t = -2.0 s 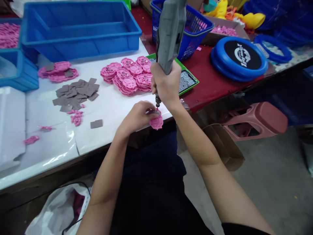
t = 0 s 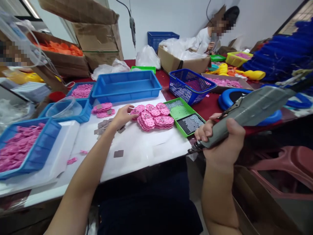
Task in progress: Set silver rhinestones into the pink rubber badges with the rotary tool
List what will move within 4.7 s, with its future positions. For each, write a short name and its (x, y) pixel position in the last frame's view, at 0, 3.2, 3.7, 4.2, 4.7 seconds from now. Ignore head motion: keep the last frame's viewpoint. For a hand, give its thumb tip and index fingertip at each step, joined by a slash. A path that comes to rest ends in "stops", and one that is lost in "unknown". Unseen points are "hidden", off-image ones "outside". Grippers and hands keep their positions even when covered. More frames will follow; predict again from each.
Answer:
gray electric rotary tool: (242, 115) (260, 102) (235, 105) (256, 104) (261, 106)
pink oval badge: (137, 110) (143, 145) stops
left hand: (139, 114)/(135, 108) (198, 161)/(194, 161) (197, 164)/(195, 163) (206, 178)/(207, 174) (202, 178)/(202, 169)

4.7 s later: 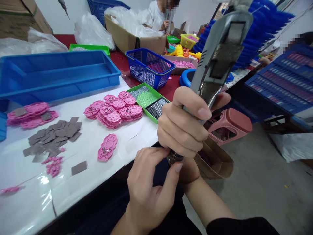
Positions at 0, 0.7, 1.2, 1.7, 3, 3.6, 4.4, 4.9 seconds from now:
gray electric rotary tool: (213, 75) (189, 87) hidden hidden (178, 80) (178, 81) (166, 97) (151, 117)
pink oval badge: (108, 148) (108, 147) (124, 149) (124, 149) (124, 149) (124, 149) (125, 149) (137, 143)
small gray square plate: (79, 168) (79, 168) (73, 171) hidden (116, 172) (113, 172) (121, 151) (134, 145)
left hand: (174, 162)/(172, 155) (112, 149)/(104, 143) (105, 160)/(103, 150) (85, 172)/(89, 162) (108, 184)/(117, 168) (110, 180)/(113, 168) (123, 157)/(125, 150) (137, 150)/(139, 144)
right hand: (233, 80)/(211, 114) (174, 95)/(171, 97) unknown

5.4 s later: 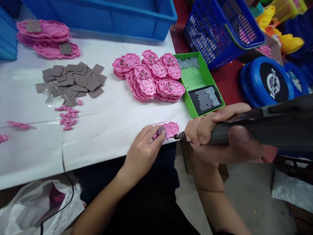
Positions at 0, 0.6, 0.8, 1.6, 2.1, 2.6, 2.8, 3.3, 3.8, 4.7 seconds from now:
gray electric rotary tool: (249, 129) (238, 130) (238, 131) (228, 137) (230, 139) (241, 133) (264, 135) outside outside outside
left hand: (162, 139)/(169, 134) (162, 139)/(169, 134) (162, 139)/(168, 135) (162, 139)/(167, 134) (162, 139)/(168, 135) (162, 138)/(166, 137) (161, 139)/(167, 134) (156, 139)/(166, 135) stops
right hand: (236, 132)/(227, 128) (224, 131)/(218, 128) (220, 133)/(214, 127) (202, 137)/(201, 126) (200, 139)/(198, 130) (193, 133)/(187, 125) (268, 134)/(247, 121) (281, 61)/(267, 72) (267, 61)/(257, 74) (268, 67)/(258, 77)

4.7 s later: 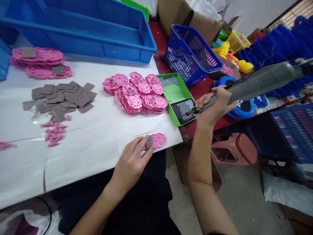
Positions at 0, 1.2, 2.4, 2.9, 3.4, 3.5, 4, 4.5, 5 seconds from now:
gray electric rotary tool: (249, 87) (211, 105) (214, 109) (261, 92) (251, 92) (250, 91) (255, 97) (220, 119) (210, 114)
pink oval badge: (154, 142) (153, 142) (156, 143) (157, 143) (156, 149) (155, 149) (158, 149) stops
small gray square plate: (149, 142) (149, 142) (152, 143) (152, 138) (152, 142) (154, 143) (159, 142) stops
left hand: (143, 151)/(154, 146) (146, 151)/(154, 145) (148, 151)/(157, 145) (148, 148)/(155, 138) (153, 147)/(159, 141) (154, 147)/(162, 143) (160, 145)/(164, 139) (159, 144)/(164, 136) (159, 143)/(162, 139)
right hand: (221, 87)/(217, 93) (179, 109)/(176, 111) (184, 115)/(180, 117) (232, 90)/(224, 94) (225, 89)/(217, 96) (224, 90)/(216, 97) (228, 93)/(222, 98) (186, 120)/(183, 122) (171, 123)/(171, 123)

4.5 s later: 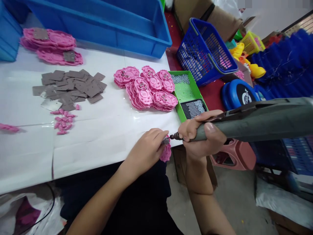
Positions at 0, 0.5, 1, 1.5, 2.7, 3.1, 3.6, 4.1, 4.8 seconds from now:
gray electric rotary tool: (247, 123) (237, 116) (234, 108) hidden (283, 108) (245, 125) (236, 121) (239, 134) (239, 141)
left hand: (166, 142)/(171, 135) (166, 141)/(169, 138) (165, 142)/(168, 137) (166, 144)/(169, 142) (166, 144)/(170, 134) (163, 144)/(169, 135) (163, 143)/(169, 134) (169, 144)/(170, 137) (167, 143)/(168, 142)
right hand: (206, 121)/(201, 122) (190, 123)/(187, 122) (194, 117)/(191, 116) unknown

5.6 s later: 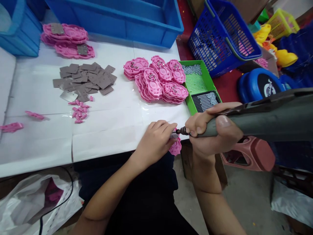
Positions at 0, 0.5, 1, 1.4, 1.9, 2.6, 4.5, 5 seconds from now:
gray electric rotary tool: (252, 121) (244, 109) (254, 102) (312, 123) outside outside outside outside
pink oval badge: (175, 142) (175, 142) (173, 141) (172, 140) (141, 139) (99, 45) (106, 46) (106, 46)
small gray square plate: (174, 135) (174, 135) (172, 135) (172, 134) (143, 134) hidden (99, 41) (99, 41)
small gray square plate: hidden hidden hidden hidden hidden hidden (89, 80) (126, 135)
left hand: (175, 137)/(178, 128) (174, 136)/(176, 129) (172, 135)/(178, 117) (174, 138)/(178, 119) (146, 136)/(147, 134) (106, 41)/(99, 36) (94, 83)/(99, 84) (124, 137)/(127, 127)
right hand: (218, 114)/(214, 112) (201, 106)/(201, 109) (203, 109)/(200, 109) (295, 111)/(277, 108) (278, 122)/(271, 119) (294, 129)/(269, 124) (299, 96)/(284, 99) (278, 80)/(266, 87)

